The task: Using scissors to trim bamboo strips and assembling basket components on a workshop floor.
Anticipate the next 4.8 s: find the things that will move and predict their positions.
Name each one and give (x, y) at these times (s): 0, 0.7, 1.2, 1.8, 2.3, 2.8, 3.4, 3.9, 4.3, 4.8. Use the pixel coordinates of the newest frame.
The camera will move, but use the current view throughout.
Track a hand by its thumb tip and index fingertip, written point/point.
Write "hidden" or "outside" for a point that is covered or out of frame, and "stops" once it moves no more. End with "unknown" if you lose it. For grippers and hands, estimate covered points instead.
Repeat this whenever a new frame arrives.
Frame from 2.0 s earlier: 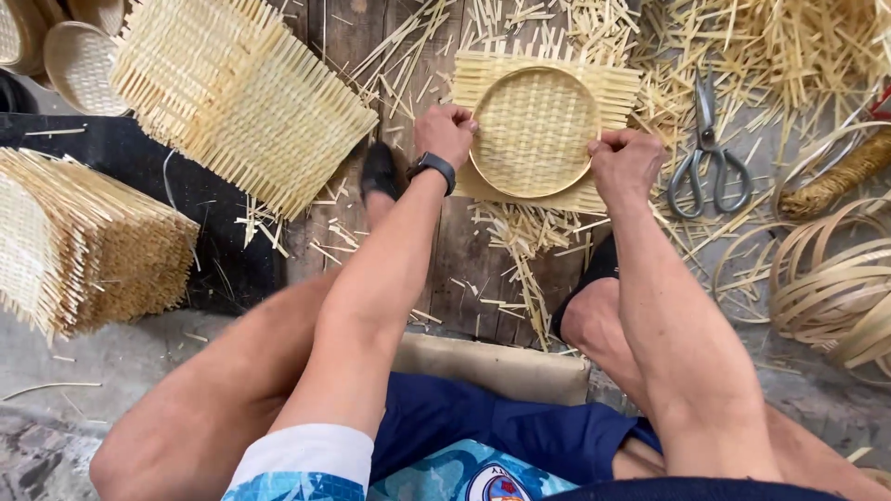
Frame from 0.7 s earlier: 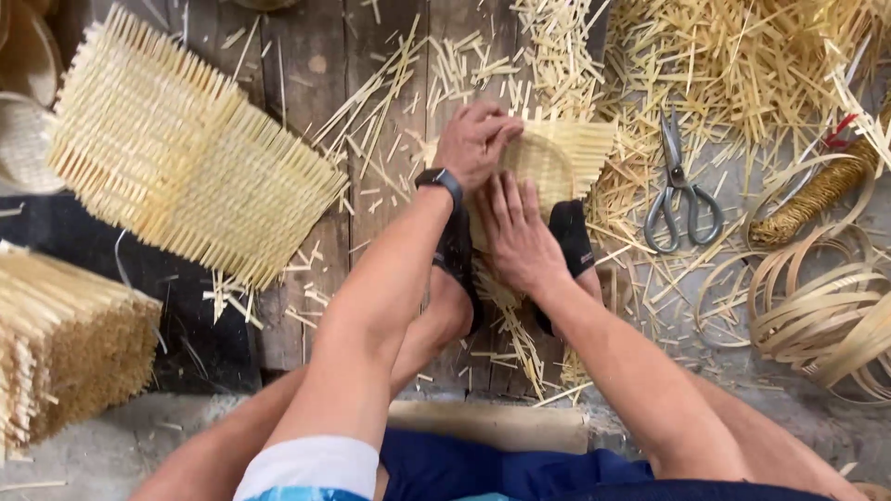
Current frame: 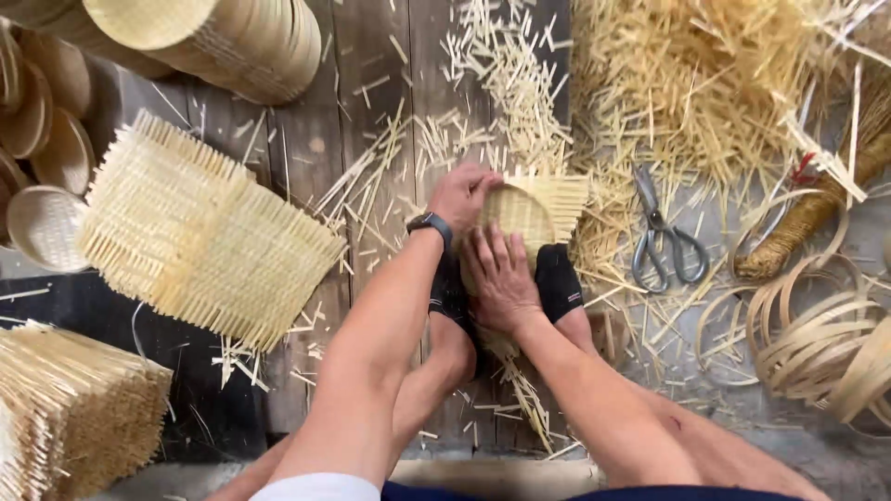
large metal scissors: (659, 230) (659, 230) (635, 230) (625, 255) (583, 213) (583, 206) (569, 195) (579, 204) (579, 194) (583, 204)
round dark wooden mold: hidden hidden (476, 208) (504, 203) (498, 210) (507, 219) (506, 203) (499, 207) (505, 201) (507, 210)
woven bamboo mat: (521, 223) (489, 232) (485, 205) (508, 198) (502, 208) (510, 217) (502, 200) (490, 203) (499, 193) (503, 201)
thin bamboo hoop: (508, 232) (488, 232) (476, 211) (502, 204) (497, 212) (507, 219) (506, 203) (499, 207) (505, 201) (507, 210)
left hand: (492, 166)/(498, 166) (485, 172)/(480, 166) (457, 268)/(467, 248) (512, 236)/(516, 162) (516, 240)/(503, 169) (507, 250)/(533, 182) (523, 239)/(507, 170) (508, 249)/(511, 173) (532, 251)/(510, 167) (508, 254)/(527, 187)
right hand: (474, 276)/(469, 226) (573, 155)/(558, 157) (639, 260)/(652, 245) (605, 270)/(628, 263) (604, 221)/(620, 230) (586, 221)/(620, 214) (579, 219)/(607, 207) (600, 214)/(619, 221) (614, 220)/(615, 217) (594, 229)/(616, 215)

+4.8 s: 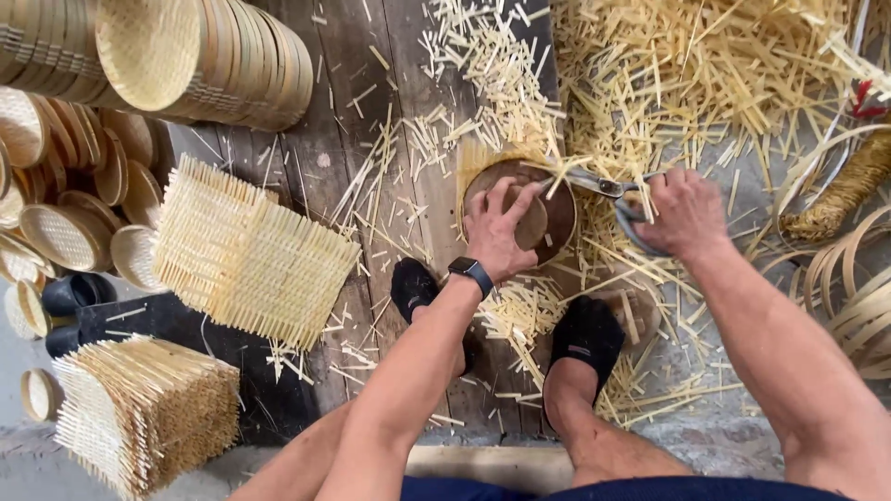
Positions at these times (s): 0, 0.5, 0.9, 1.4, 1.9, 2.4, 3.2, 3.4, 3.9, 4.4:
large metal scissors: (613, 191) (601, 188) (603, 194) (601, 192) (694, 174) stops
round dark wooden mold: (519, 213) (526, 214) (528, 222) (526, 226) (524, 225) (542, 226) (539, 226) (538, 214) (546, 236) (611, 236)
woven bamboo mat: (514, 205) (526, 207) hidden hidden hidden hidden hidden hidden (549, 212) (483, 200)
thin bamboo hoop: (519, 213) (526, 214) (528, 222) (526, 226) (525, 224) (543, 224) (541, 228) (540, 214) (543, 223) (483, 200)
left hand: (527, 256)/(535, 187) (544, 244)/(527, 176) (544, 250)/(534, 183) (518, 264)/(558, 205) (489, 174)/(481, 170) (539, 168)/(527, 171) (488, 231)/(489, 229) (513, 250)/(518, 246) (526, 242)/(514, 216) (421, 202)/(445, 200)
right hand: (633, 216)/(661, 195) (606, 212)/(651, 183) (613, 212)/(657, 187) (626, 213)/(653, 189) (623, 225)/(640, 212) (587, 203)/(598, 199) (593, 243)/(583, 242) (577, 246)/(571, 242) (528, 264)/(575, 221) (619, 265)/(625, 209)

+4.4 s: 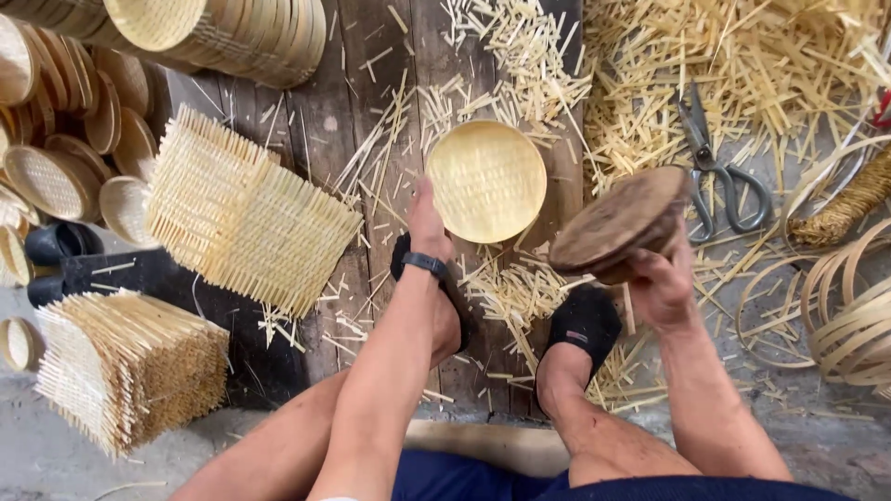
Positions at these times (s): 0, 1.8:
round dark wooden mold: (621, 223) (548, 212)
woven bamboo mat: (486, 181) (186, 29)
thin bamboo hoop: (486, 181) (186, 29)
left hand: (423, 178)/(447, 178) (496, 198)/(496, 194)
right hand: (627, 252)/(636, 196) (598, 202)/(563, 183)

